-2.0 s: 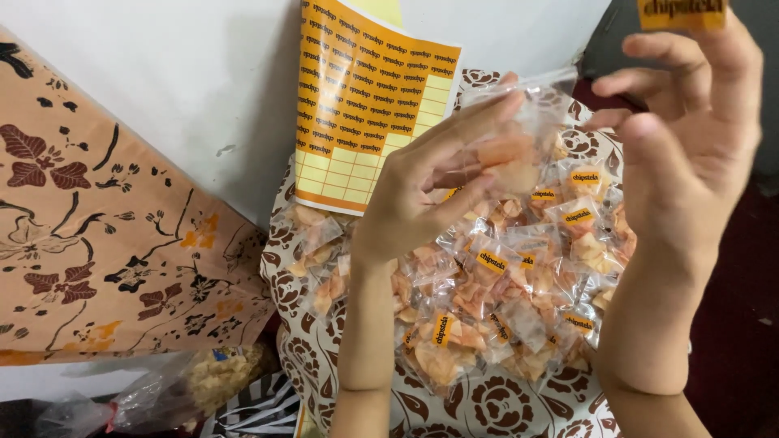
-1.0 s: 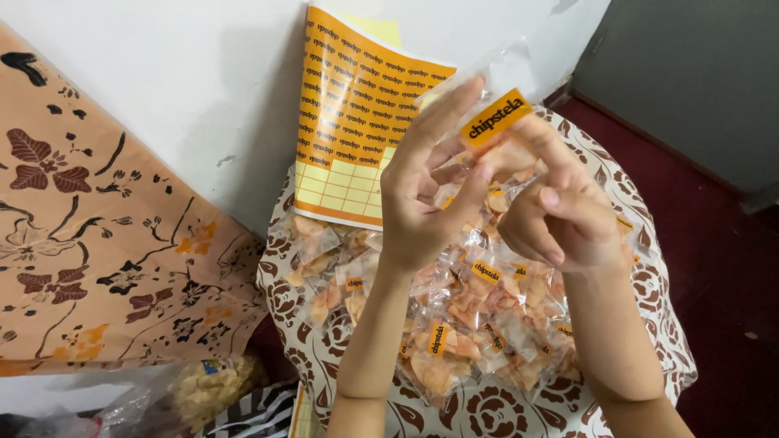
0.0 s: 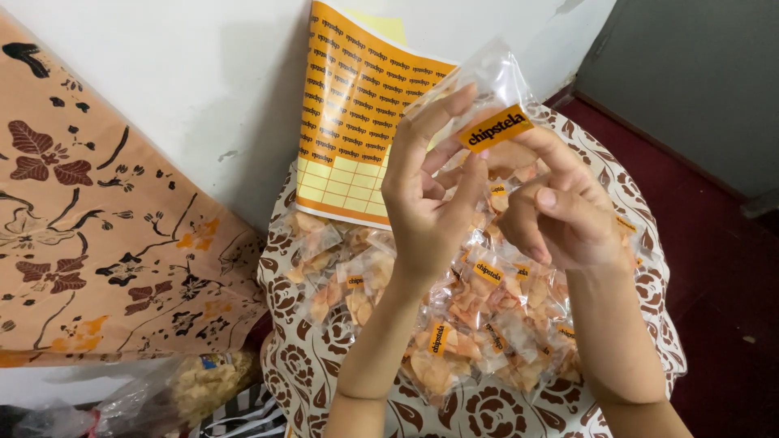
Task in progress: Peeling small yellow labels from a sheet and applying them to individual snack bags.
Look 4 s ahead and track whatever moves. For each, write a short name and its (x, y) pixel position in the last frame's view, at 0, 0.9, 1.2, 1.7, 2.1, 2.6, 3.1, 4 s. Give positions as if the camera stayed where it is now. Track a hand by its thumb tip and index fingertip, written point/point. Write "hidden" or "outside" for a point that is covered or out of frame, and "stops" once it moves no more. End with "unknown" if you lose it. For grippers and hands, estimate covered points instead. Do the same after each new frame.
yellow chipstela label: (495, 128) (489, 135) (477, 133) (480, 130) (479, 132) (479, 134) (476, 134) (473, 132)
left hand: (479, 149)/(464, 97) (482, 153)/(467, 102) (477, 147)/(465, 98) (478, 147)/(465, 100) (475, 147)/(460, 97) (475, 146)/(461, 97) (475, 145)/(463, 97) (459, 142)/(463, 106)
right hand: (539, 195)/(516, 138) (521, 201)/(509, 142) (506, 196)/(501, 129) (504, 190)/(503, 122) (499, 189)/(498, 127) (502, 192)/(493, 134) (497, 191)/(494, 130) (492, 189)/(492, 131)

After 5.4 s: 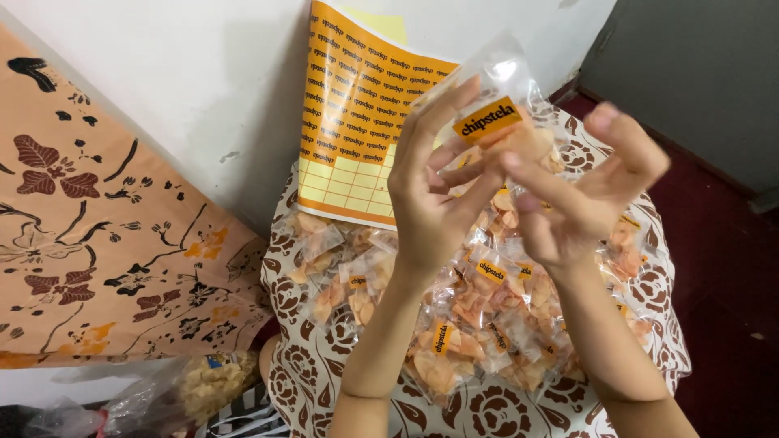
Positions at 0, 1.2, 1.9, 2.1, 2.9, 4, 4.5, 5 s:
clear snack bag of chips: (493, 117) (534, 143) (529, 147) (528, 140) (521, 137) (515, 159) (506, 185) (506, 189)
yellow chipstela label: (488, 120) (536, 147) (527, 151) (526, 144) (520, 145) (512, 162) (497, 194) (502, 194)
left hand: (507, 157)/(468, 92) (553, 193)/(511, 103) (533, 188)/(531, 110) (537, 182)/(524, 100) (535, 183)/(515, 99) (537, 190)/(509, 101) (494, 159)/(492, 115) (497, 160)/(512, 137)
right hand: (519, 190)/(515, 162) (538, 186)/(501, 153) (538, 184)/(501, 160) (532, 182)/(497, 155) (578, 156)/(541, 123) (534, 166)/(579, 98) (522, 194)/(551, 113) (528, 198)/(547, 143)

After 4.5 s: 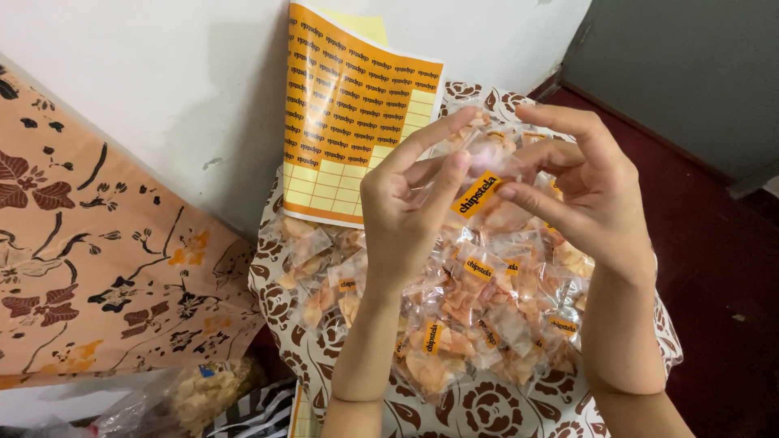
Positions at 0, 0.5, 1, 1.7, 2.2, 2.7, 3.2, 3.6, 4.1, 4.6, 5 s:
clear snack bag of chips: (484, 185) (485, 189) (484, 188) (482, 187) (485, 184) (483, 181) (477, 176) (475, 176) (468, 175) (463, 169) (472, 168)
yellow chipstela label: (476, 195) (481, 194) (481, 191) (484, 193) (480, 193) (483, 192) (481, 185) (478, 185) (471, 187) (469, 178) (477, 181)
left hand: (470, 161)/(467, 116) (473, 162)/(487, 139) (467, 168)/(479, 135) (478, 175)/(457, 126) (479, 176)/(453, 131) (479, 169)/(451, 133) (474, 158)/(455, 137) (472, 155)/(479, 162) (465, 151)/(478, 151) (457, 152)/(466, 129) (464, 150)/(478, 127)
right hand: (502, 193)/(525, 113) (508, 196)/(523, 142) (494, 189)/(495, 146) (495, 186)/(495, 162) (488, 188)/(499, 179) (490, 173)/(499, 176) (500, 149)/(494, 159) (510, 146)/(496, 166) (502, 154)/(493, 173) (481, 164)/(491, 138) (497, 152)/(492, 156)

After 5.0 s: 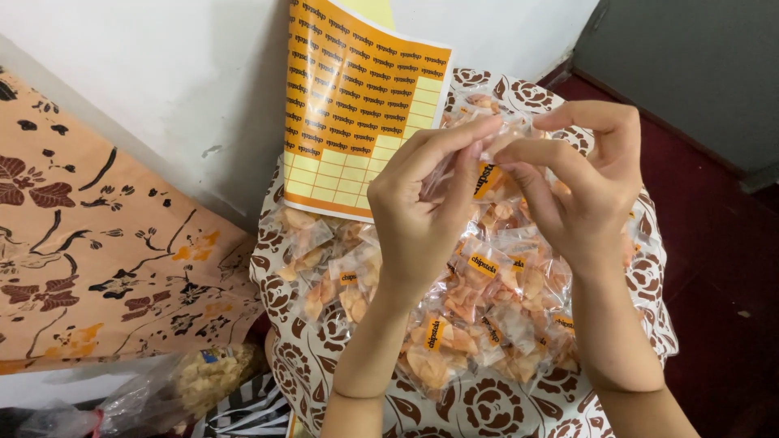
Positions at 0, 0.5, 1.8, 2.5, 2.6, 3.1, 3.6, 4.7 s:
clear snack bag of chips: (482, 165) (488, 158) (480, 159) (477, 158) (474, 159) (462, 157) (443, 153) (504, 172)
yellow chipstela label: (487, 179) (485, 185) (478, 187) (480, 197) (476, 198) (465, 206) (505, 253) (608, 84)
left hand: (475, 146)/(491, 122) (482, 145)/(487, 114) (467, 142)/(477, 109) (460, 142)/(466, 110) (456, 139)/(464, 107) (445, 136)/(453, 106) (405, 118)/(410, 96) (502, 163)/(500, 129)
right hand: (510, 148)/(504, 152) (515, 160)/(511, 169) (499, 180)/(494, 186) (484, 193)/(493, 202) (477, 193)/(487, 204) (476, 207)/(484, 220) (521, 260)/(521, 270) (526, 136)/(642, 109)

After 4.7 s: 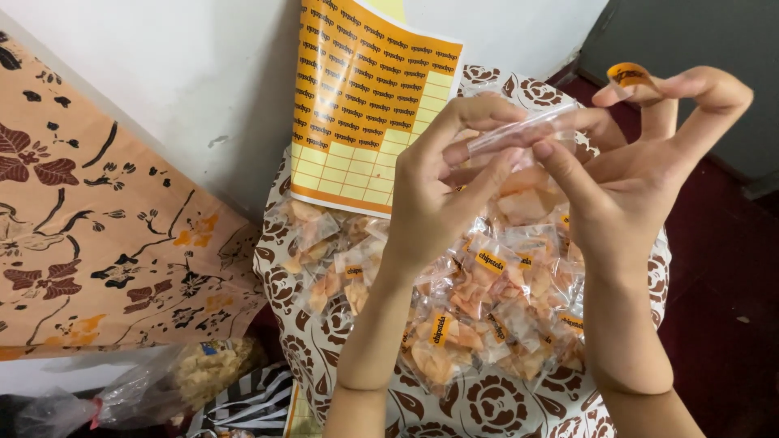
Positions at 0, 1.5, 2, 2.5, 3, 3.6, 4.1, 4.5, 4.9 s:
clear snack bag of chips: (521, 164) (562, 122) (566, 122) (564, 123) (570, 123) (573, 121) (577, 125) (569, 131) (572, 130)
yellow chipstela label: (632, 77) (596, 136) (576, 146) (569, 149) (566, 150) (567, 149) (565, 158) (555, 157) (558, 162)
left hand: (519, 156)/(519, 120) (553, 165)/(544, 114) (556, 169)/(553, 124) (552, 173)/(552, 130) (557, 173)/(553, 122) (564, 171)/(556, 117) (549, 167)/(552, 124) (535, 169)/(539, 126) (540, 174)/(543, 126)
right hand: (544, 129)/(667, 102) (594, 132)/(674, 136) (577, 134)/(641, 142) (570, 136)/(632, 146) (565, 138)/(626, 149) (560, 131)/(622, 150) (564, 144)/(631, 156) (581, 151)/(644, 157) (576, 160)/(643, 168)

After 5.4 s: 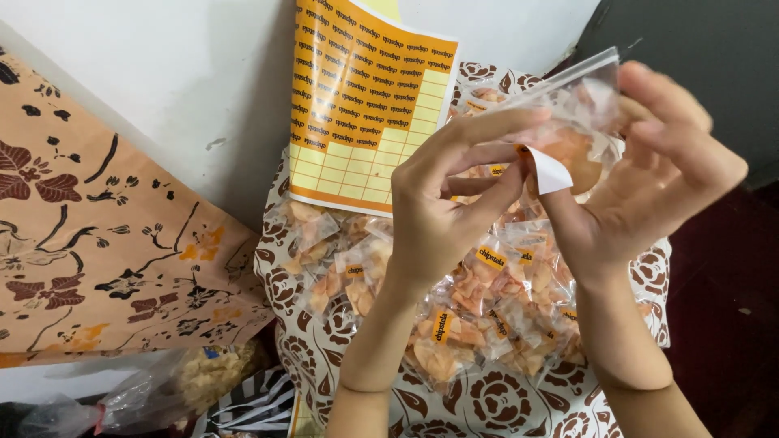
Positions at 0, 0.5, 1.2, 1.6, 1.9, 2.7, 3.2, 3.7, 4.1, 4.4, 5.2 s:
clear snack bag of chips: (562, 127) (538, 138) (544, 144) (532, 148) (532, 153) (529, 161) (525, 157) (519, 153) (513, 153) (516, 155) (510, 161)
yellow chipstela label: (543, 167) (535, 161) (534, 149) (538, 145) (539, 150) (531, 150) (525, 147) (519, 146) (517, 147) (519, 150) (512, 154)
left hand: (528, 166)/(529, 120) (521, 169)/(488, 86) (524, 171)/(490, 87) (515, 150)/(509, 105) (514, 152)/(509, 112) (507, 149)/(502, 112) (510, 149)/(496, 99) (506, 170)/(472, 84) (515, 159)/(473, 82) (499, 161)/(465, 84) (513, 165)/(495, 108)
right hand: (545, 143)/(652, 130) (514, 150)/(618, 111) (563, 120)/(628, 107) (578, 118)/(620, 112) (535, 138)/(605, 107) (562, 123)/(602, 102) (541, 136)/(589, 104) (556, 126)/(580, 109) (517, 151)/(558, 107) (536, 146)/(567, 112) (521, 149)/(548, 113)

